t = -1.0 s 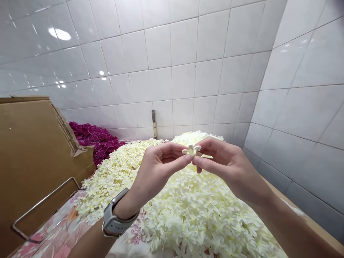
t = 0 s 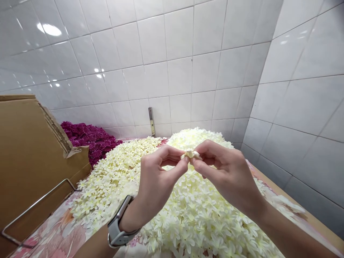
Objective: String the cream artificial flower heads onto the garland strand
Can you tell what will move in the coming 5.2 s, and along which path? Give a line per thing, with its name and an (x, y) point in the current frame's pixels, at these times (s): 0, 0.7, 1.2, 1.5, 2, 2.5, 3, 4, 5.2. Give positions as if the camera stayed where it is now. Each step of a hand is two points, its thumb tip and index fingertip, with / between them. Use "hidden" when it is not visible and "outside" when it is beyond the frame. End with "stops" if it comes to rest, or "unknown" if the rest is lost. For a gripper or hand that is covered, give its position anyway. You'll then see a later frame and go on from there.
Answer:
cream artificial flower head: (190, 154) (192, 156) (198, 156) (196, 155) (193, 154) (140, 181) (137, 178) (131, 173) (178, 142)
left hand: (192, 159)/(190, 161) (191, 159)/(193, 159) (192, 165)/(198, 161) (192, 159)/(195, 153) (192, 156)/(195, 159) (122, 204)/(111, 173) (131, 211)/(130, 197) (121, 196)/(110, 166) (173, 146)/(174, 138)
right hand: (193, 160)/(200, 167) (192, 165)/(189, 163) (196, 159)/(197, 165) (194, 158)/(194, 160) (191, 154)/(195, 154) (143, 182)/(141, 184) (130, 209)/(133, 209) (127, 178)/(136, 174) (181, 145)/(173, 142)

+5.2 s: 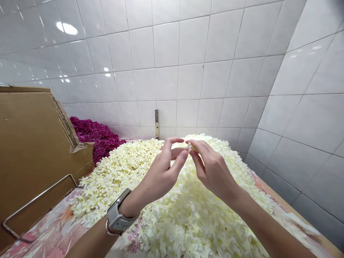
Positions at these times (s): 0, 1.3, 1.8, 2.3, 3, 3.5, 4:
cream artificial flower head: (190, 148) hidden hidden (205, 158) (186, 160) (190, 156) (189, 159)
left hand: (187, 151)/(186, 143) (172, 156)/(167, 162) unknown

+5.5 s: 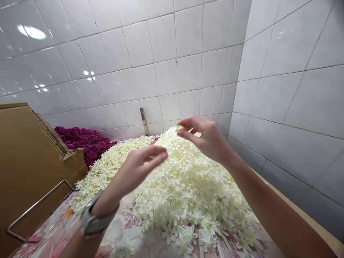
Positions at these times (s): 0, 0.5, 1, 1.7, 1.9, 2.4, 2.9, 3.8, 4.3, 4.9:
cream artificial flower head: (180, 129) (169, 149) (166, 150) (170, 143) (170, 143) (173, 143) (174, 144) (179, 140) (169, 147) (160, 142)
left hand: (168, 158)/(173, 156) (168, 151)/(170, 159) (165, 150)/(165, 157) (169, 153)/(172, 159) (168, 153)/(171, 159) (161, 144)/(162, 150) (163, 145)/(163, 150) (163, 145)/(164, 151) (167, 146)/(169, 151) (158, 140)/(159, 145)
right hand: (178, 133)/(179, 127) (165, 151)/(174, 153) (166, 149)/(169, 154) (169, 140)/(168, 141) (169, 142)/(168, 144) (173, 143)/(171, 143) (171, 144)/(173, 145) (171, 144)/(180, 144) (168, 148)/(173, 150) (169, 143)/(176, 145)

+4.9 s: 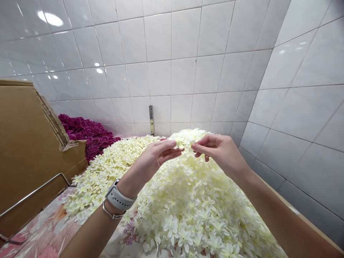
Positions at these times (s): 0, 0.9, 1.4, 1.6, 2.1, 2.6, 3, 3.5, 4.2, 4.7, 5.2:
cream artificial flower head: (180, 145) (181, 147) (185, 151) (183, 152) (191, 147) (193, 144) (192, 149) (200, 146) (198, 148) (199, 149) (203, 142)
left hand: (178, 142)/(179, 149) (184, 147)/(182, 152) (188, 152)/(185, 157) (188, 150)/(184, 157) (186, 148)/(181, 156) (180, 148)/(178, 148) (190, 155)/(188, 155) (180, 150)/(178, 156) (186, 154)/(187, 157) (190, 155)/(187, 155) (175, 147)/(173, 149)
right hand: (191, 147)/(196, 150) (186, 150)/(187, 147) (186, 151)/(188, 156) (184, 152)/(183, 155) (189, 148)/(193, 153) (189, 146)/(190, 150) (185, 154)/(190, 157) (185, 150)/(195, 154) (184, 153)/(189, 156) (182, 156)/(191, 158) (192, 144)/(194, 143)

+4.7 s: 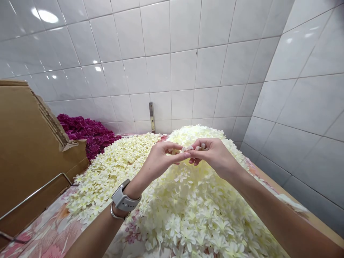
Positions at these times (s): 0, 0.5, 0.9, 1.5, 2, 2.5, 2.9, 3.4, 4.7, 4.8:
cream artificial flower head: (200, 147) (204, 139) (198, 142) (186, 148) (189, 159) (190, 161) (193, 156) (177, 147) (188, 153) (188, 153)
left hand: (190, 153)/(187, 153) (175, 145)/(173, 147) (166, 142)/(163, 133) (188, 151)/(190, 160) (194, 161)/(190, 167) (193, 165)/(194, 172) (192, 160)/(193, 166) (179, 148)/(177, 157) (190, 152)/(190, 163) (190, 153)/(190, 162)
right hand: (183, 154)/(192, 156) (193, 141)/(195, 140) (195, 139)/(194, 142) (183, 153)/(194, 158) (185, 161)/(192, 169) (187, 165)/(197, 172) (189, 157)/(200, 167) (187, 145)/(200, 153) (185, 153)/(189, 162) (187, 154)/(190, 161)

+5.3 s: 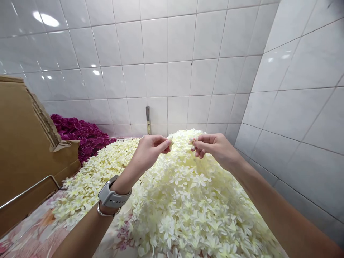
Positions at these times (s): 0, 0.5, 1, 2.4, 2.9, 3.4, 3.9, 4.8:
cream artificial flower head: (193, 141) (197, 140) (193, 139) (158, 137) (161, 137) (162, 137) (169, 141) (182, 148)
left hand: (175, 141)/(173, 149) (177, 143)/(175, 150) (174, 141)/(173, 146) (166, 137)/(158, 141) (171, 138)/(162, 142) (172, 139)/(164, 143) (178, 144)/(173, 142) (183, 145)/(180, 146)
right hand: (190, 143)/(194, 149) (191, 142)/(194, 145) (187, 143)/(191, 148) (191, 140)/(189, 141) (190, 141)/(190, 148) (193, 137)/(195, 147) (189, 137)/(196, 154) (184, 149)/(189, 156)

